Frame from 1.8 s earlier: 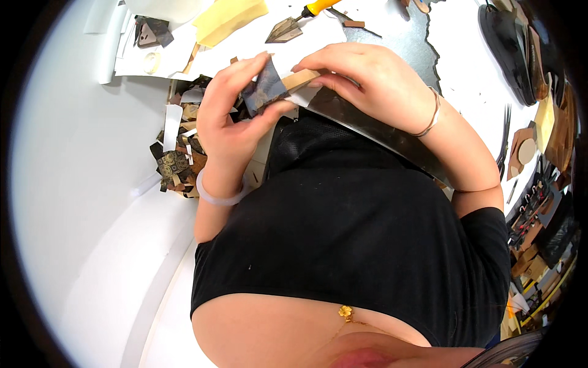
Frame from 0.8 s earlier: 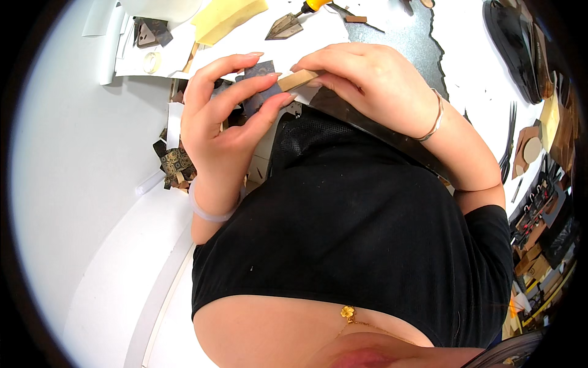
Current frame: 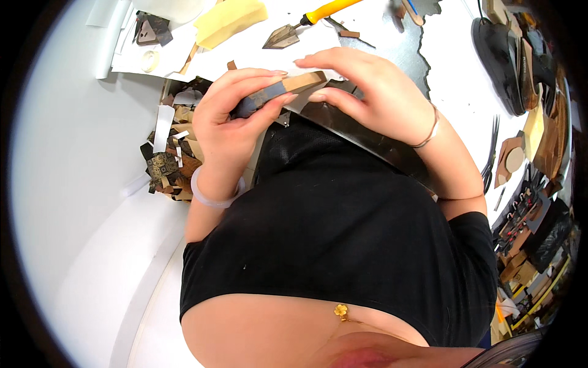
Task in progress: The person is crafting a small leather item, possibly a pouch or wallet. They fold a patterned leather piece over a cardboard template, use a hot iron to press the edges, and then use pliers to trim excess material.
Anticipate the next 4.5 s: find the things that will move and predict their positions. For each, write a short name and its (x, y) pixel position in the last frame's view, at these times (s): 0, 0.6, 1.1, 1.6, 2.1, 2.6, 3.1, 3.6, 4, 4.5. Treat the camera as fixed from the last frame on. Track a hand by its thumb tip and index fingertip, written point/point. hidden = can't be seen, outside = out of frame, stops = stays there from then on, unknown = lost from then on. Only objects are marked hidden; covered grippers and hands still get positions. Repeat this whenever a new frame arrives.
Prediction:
oval cardboard template: (296, 84) (301, 89) (308, 83) (308, 80) (312, 81) (302, 62) (300, 69) (301, 73) (304, 75) (307, 75)
blue-gray patterned leather piece: (259, 98) (265, 105) (270, 96) (270, 92) (276, 93) (269, 72) (273, 73) (275, 76) (277, 79) (279, 80)
yellow-handled mini iron: (305, 20) (311, 27) (328, 33) (322, 37) (386, 28) (397, 47) (388, 55) stops
left hand: (286, 99)/(276, 80) (287, 106)/(281, 87) (292, 100)/(287, 80) (295, 93)/(287, 73) (297, 96)/(293, 76) (292, 69)/(283, 55) (298, 69)/(285, 58) (300, 72)/(285, 60) (304, 74)/(289, 63) (308, 73)/(291, 63)
right hand: (323, 86)/(311, 64) (348, 29)/(335, 25) (351, 37)/(345, 28) (356, 46)/(346, 34) (414, 44)/(419, 14) (434, 68)/(438, 44) (424, 80)/(446, 47) (420, 77)/(433, 51) stops

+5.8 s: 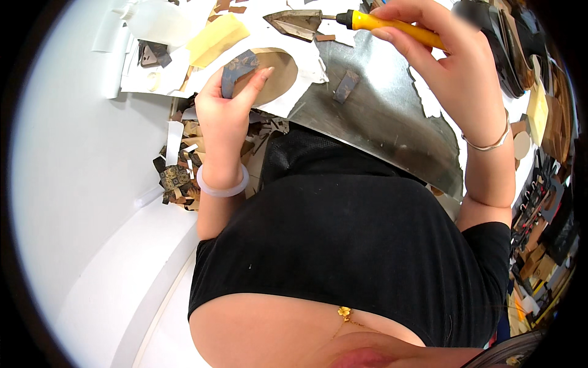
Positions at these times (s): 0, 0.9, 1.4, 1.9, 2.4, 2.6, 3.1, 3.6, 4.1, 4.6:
oval cardboard template: (268, 75) (271, 80) (274, 78) (275, 74) (276, 71) (261, 84) (258, 100) (255, 99) (259, 94) (254, 101)
blue-gray patterned leather piece: (238, 70) (250, 85) (253, 86) (249, 92) (254, 86) (223, 81) (215, 86) (215, 84) (222, 78) (217, 83)
yellow-handled mini iron: (346, 19) (329, 53) (332, 50) (330, 59) (334, 49) (351, 27) outside hidden outside outside
left hand: (265, 73)/(256, 61) (267, 81)/(250, 68) (266, 83)/(254, 69) (263, 88)/(249, 71) (263, 86)/(251, 70) (254, 83)/(247, 70) (248, 88)/(244, 72) (241, 89)/(239, 75) (245, 84)/(245, 70) (240, 92)/(239, 77)
right hand: (383, 34)/(385, 19) (377, 70)/(365, 47) (382, 67)/(367, 44) (385, 72)/(373, 50) (390, 66)/(380, 45) (385, 44)/(388, 24) outside unknown

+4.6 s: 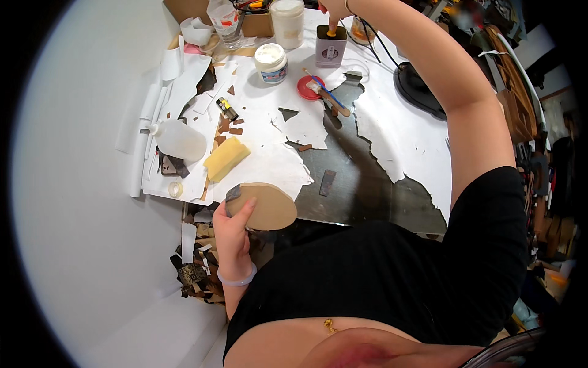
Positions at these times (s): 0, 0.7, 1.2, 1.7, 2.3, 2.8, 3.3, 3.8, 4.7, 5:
oval cardboard template: (263, 206) (312, 189) (388, 189) hidden hidden hidden hidden hidden hidden hidden
blue-gray patterned leather piece: (232, 194) (288, 200) (356, 210) (391, 215) (398, 209) (396, 208) (393, 193) (411, 197) (380, 198) (376, 194)
left hand: (251, 200)/(248, 188) (304, 207)/(296, 183) (331, 230)/(325, 185) (373, 237)/(376, 210) (392, 230)/(389, 219) (393, 230)/(385, 212) (390, 224)/(405, 192) (380, 220)/(397, 208) (363, 205)/(368, 196) (359, 201)/(365, 191)
right hand: (332, 32)/(331, 16) (326, 195)/(312, 171) (389, 190)/(379, 183) (412, 202)/(406, 191) (410, 199)/(400, 181) (407, 198)/(395, 177) (403, 197)/(394, 175) (407, 195)/(405, 176) (393, 203)/(392, 191) (387, 198)/(386, 188)

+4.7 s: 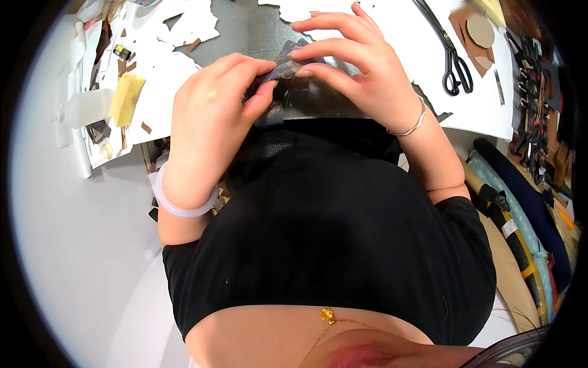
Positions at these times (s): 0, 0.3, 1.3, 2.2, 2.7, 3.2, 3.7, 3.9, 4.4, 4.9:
oval cardboard template: hidden hidden hidden hidden hidden hidden (304, 54) (290, 51) (309, 42) (301, 46)
blue-gray patterned leather piece: (287, 66) (280, 64) (230, 84) (250, 68) (276, 57) (275, 51) (285, 29) (277, 26) (262, 41) (265, 48)
left hand: (264, 84)/(264, 68) (260, 81)/(261, 63) (217, 102)/(206, 84) (204, 112)/(210, 89) (236, 116)/(229, 87) (251, 105)/(217, 49) (247, 100)/(240, 64) (230, 75)/(218, 52) (295, 56)/(294, 28) (274, 60)/(273, 33)
right hand: (313, 70)/(305, 52) (303, 66)/(294, 51) (229, 92)/(214, 64) (280, 59)/(263, 39) (314, 37)/(294, 22) (316, 32)/(290, 18) (316, 38)/(301, 15) (312, 43)/(301, 15) (309, 52)/(301, 30) (301, 57)/(291, 36)

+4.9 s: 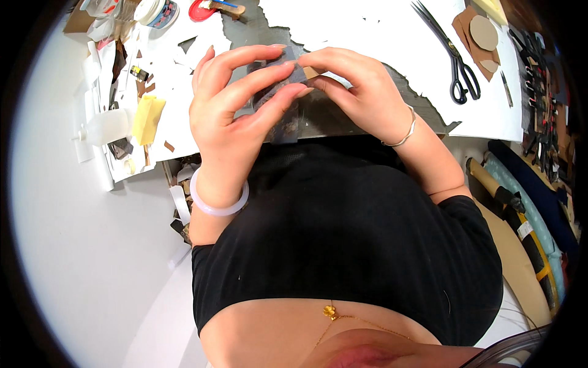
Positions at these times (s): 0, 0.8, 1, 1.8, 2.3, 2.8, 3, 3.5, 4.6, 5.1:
blue-gray patterned leather piece: (277, 77) (280, 81) (283, 80) (272, 82) (270, 87) (275, 86) stops
left hand: (287, 89)/(284, 65) (296, 86)/(288, 65) (296, 86)/(291, 63) (251, 103)/(250, 87) (251, 102)/(245, 84) (262, 102)/(251, 75) (264, 103)/(251, 74) (265, 103)/(252, 77) (264, 110)/(249, 80) (267, 108)/(251, 80)
right hand: (312, 82)/(301, 63) (313, 79)/(305, 58) (312, 82)/(304, 59) (317, 70)/(301, 55) (315, 67)/(301, 57) (320, 65)/(307, 55) (321, 64)/(307, 53) (321, 66)/(307, 56) (325, 62)/(310, 54) (325, 62)/(310, 54)

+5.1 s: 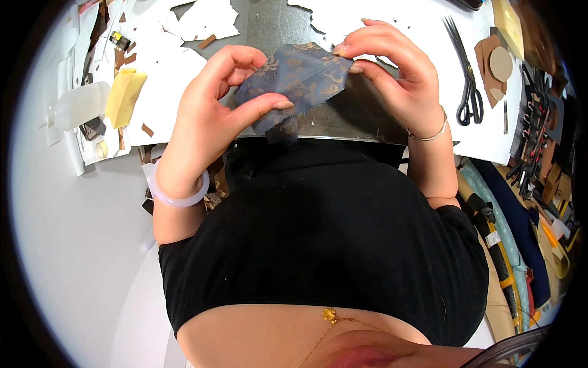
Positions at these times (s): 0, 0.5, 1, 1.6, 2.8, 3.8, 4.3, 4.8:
blue-gray patterned leather piece: (294, 81) (288, 80) (298, 77) (304, 74) (308, 75) (306, 74) (317, 73) (313, 75)
left hand: (275, 103)/(261, 65) (271, 101)/(257, 65) (270, 100)/(258, 62) (278, 94)/(265, 54) (288, 92)/(285, 43) (284, 90)/(283, 37) (286, 93)/(307, 53) (285, 92)/(295, 72)
right hand: (355, 65)/(344, 53) (349, 68)/(338, 51) (356, 75)/(348, 57) (362, 80)/(357, 60) (364, 78)/(361, 58) unknown

